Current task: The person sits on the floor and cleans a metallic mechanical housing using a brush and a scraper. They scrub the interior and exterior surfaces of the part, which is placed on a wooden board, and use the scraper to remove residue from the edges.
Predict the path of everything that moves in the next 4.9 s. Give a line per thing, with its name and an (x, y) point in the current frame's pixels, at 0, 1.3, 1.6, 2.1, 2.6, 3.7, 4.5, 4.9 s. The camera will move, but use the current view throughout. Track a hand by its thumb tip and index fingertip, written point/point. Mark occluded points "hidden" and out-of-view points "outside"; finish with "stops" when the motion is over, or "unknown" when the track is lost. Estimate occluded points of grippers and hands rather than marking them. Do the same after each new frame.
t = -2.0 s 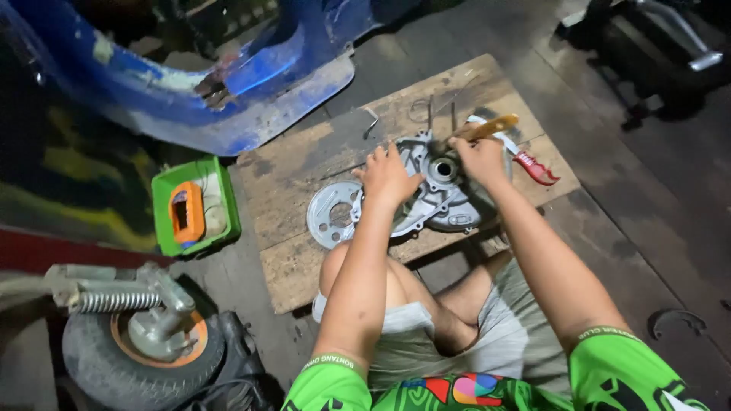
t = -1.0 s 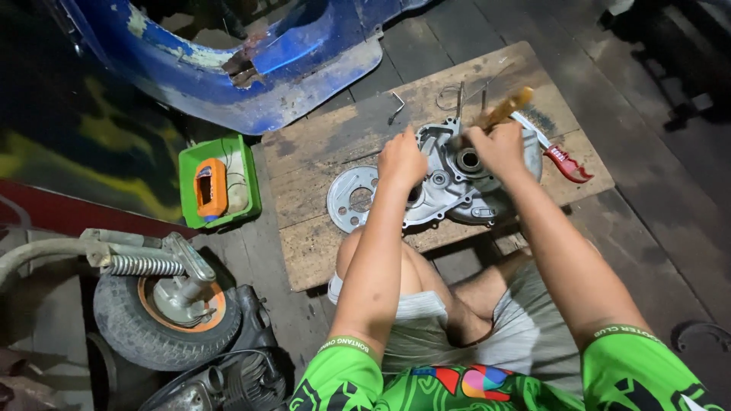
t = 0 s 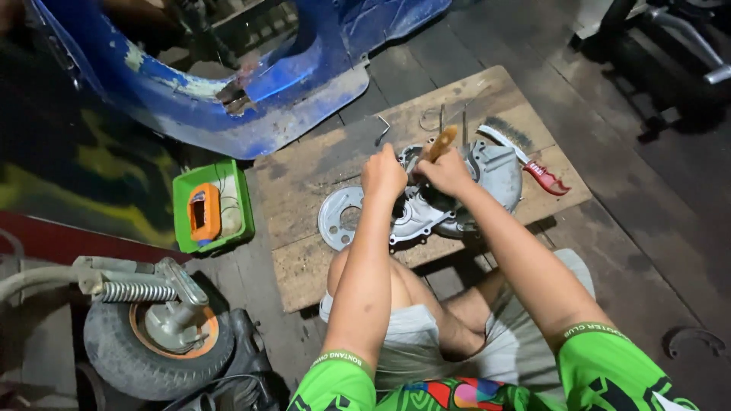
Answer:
wooden-handled paintbrush: (434, 152) (434, 148) (438, 149) (437, 143) (428, 155) (439, 165) (466, 154) (481, 159)
left hand: (391, 166)/(387, 154) (394, 166)/(387, 155) (390, 168)/(386, 156) (392, 167)/(387, 155) (392, 168)/(388, 156) (396, 171)/(391, 161) (400, 167)/(387, 148) (444, 197)/(417, 160)
right hand: (418, 167)/(419, 167) (414, 157)/(415, 154) (419, 155)/(420, 152) (411, 154)/(417, 161) (414, 165)/(417, 166) (421, 171)/(422, 167) (430, 153)/(442, 160) (460, 160)/(467, 158)

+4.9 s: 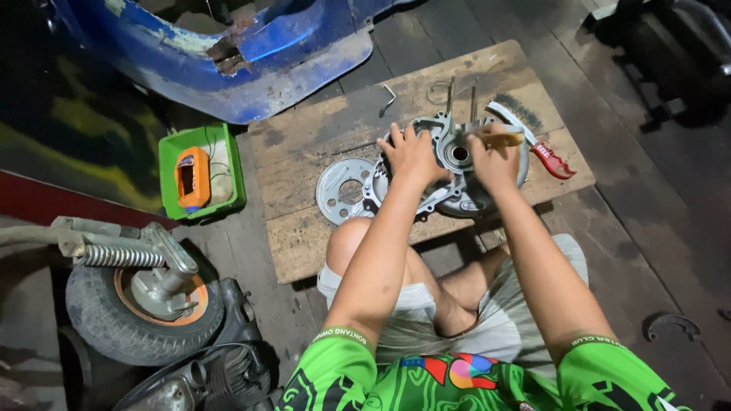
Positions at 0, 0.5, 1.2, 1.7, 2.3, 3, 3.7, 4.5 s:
wooden-handled paintbrush: (491, 138) (494, 143) (492, 129) (496, 138) (495, 140) (496, 137) (492, 136) (479, 115)
left hand: (452, 175)/(426, 134) (441, 169)/(423, 131) (439, 170)/(422, 135) (437, 168)/(422, 137) (436, 167)/(420, 138) (434, 165)/(420, 139) (441, 162)/(421, 139) (447, 162)/(421, 136)
right hand: (469, 137)/(477, 135) (466, 146)/(471, 145) (476, 128)/(482, 127) (470, 138)/(472, 139) (471, 133)/(476, 131) (471, 139)/(471, 144) (464, 140)/(465, 143) (453, 134)/(461, 135)

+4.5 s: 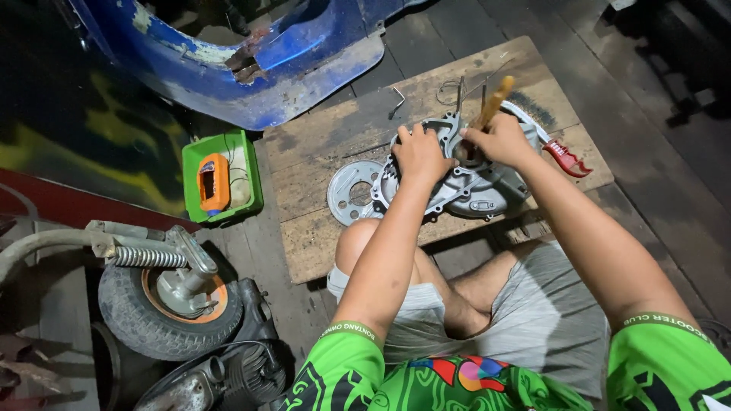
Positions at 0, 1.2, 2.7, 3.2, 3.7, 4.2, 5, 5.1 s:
wooden-handled paintbrush: (487, 114) (488, 123) (497, 130) (494, 130) (504, 125) (484, 127) (491, 138) (495, 125)
right hand: (461, 134)/(469, 134) (467, 128)/(476, 129) (469, 142)/(471, 142) (474, 142)/(478, 146) (485, 141)/(485, 143) (459, 131)/(461, 128) (468, 139)/(471, 141) (476, 134)/(482, 144)

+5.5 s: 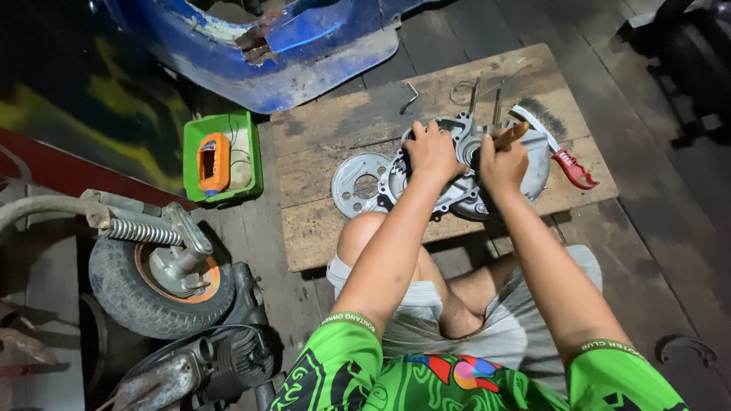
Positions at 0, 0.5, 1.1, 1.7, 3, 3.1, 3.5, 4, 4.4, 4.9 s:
wooden-handled paintbrush: (504, 140) (507, 139) (494, 131) (495, 137) (520, 137) (528, 129) (499, 119) (506, 127) (491, 128) (507, 113)
right hand: (486, 137)/(488, 144) (486, 134)/(488, 138) (478, 139)/(490, 145) (481, 134)/(489, 139) (500, 142)/(500, 141) (511, 139)/(509, 139) (485, 139)/(499, 143) (481, 139)/(484, 147) (491, 137)/(492, 134) (475, 134)/(477, 135)

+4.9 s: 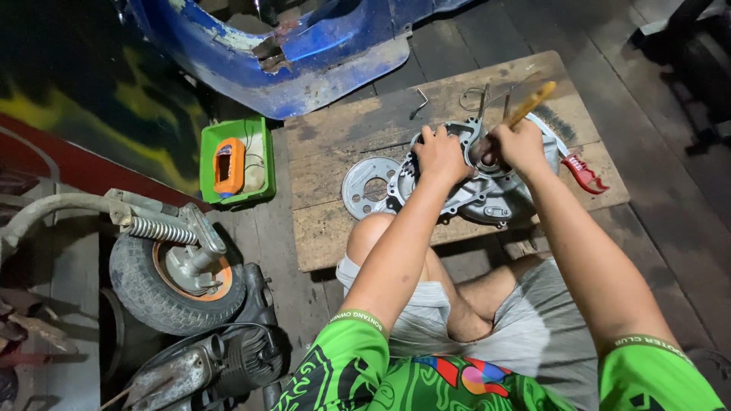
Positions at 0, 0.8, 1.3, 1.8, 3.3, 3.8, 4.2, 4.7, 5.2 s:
wooden-handled paintbrush: (514, 119) (499, 119) (510, 125) (505, 125) (508, 132) (503, 137) (504, 137) (503, 134) (510, 134)
right hand: (482, 139)/(484, 140) (488, 133)/(499, 141) (485, 135)/(493, 147) (495, 143)/(505, 149) (499, 137)/(504, 146) (489, 151)/(501, 155) (489, 150)/(500, 154) (488, 136)/(497, 140) (492, 134)/(493, 144)

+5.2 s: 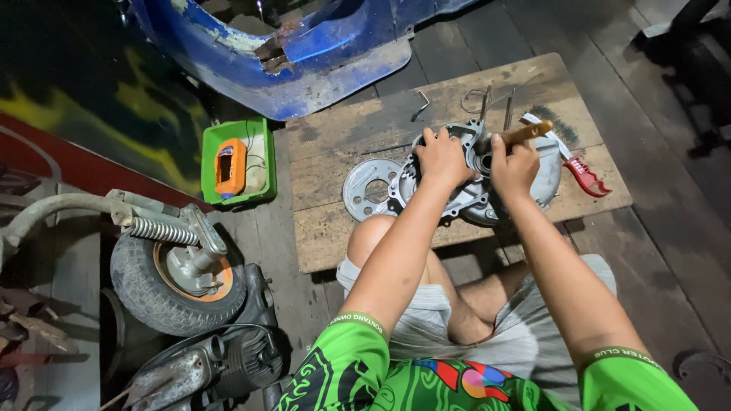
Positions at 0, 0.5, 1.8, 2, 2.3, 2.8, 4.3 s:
right hand: (494, 136)/(495, 147) (491, 146)/(494, 153) (491, 148)/(496, 149) (489, 142)/(495, 145) (506, 146)/(506, 150) (496, 142)/(501, 145) (499, 154)/(498, 156)

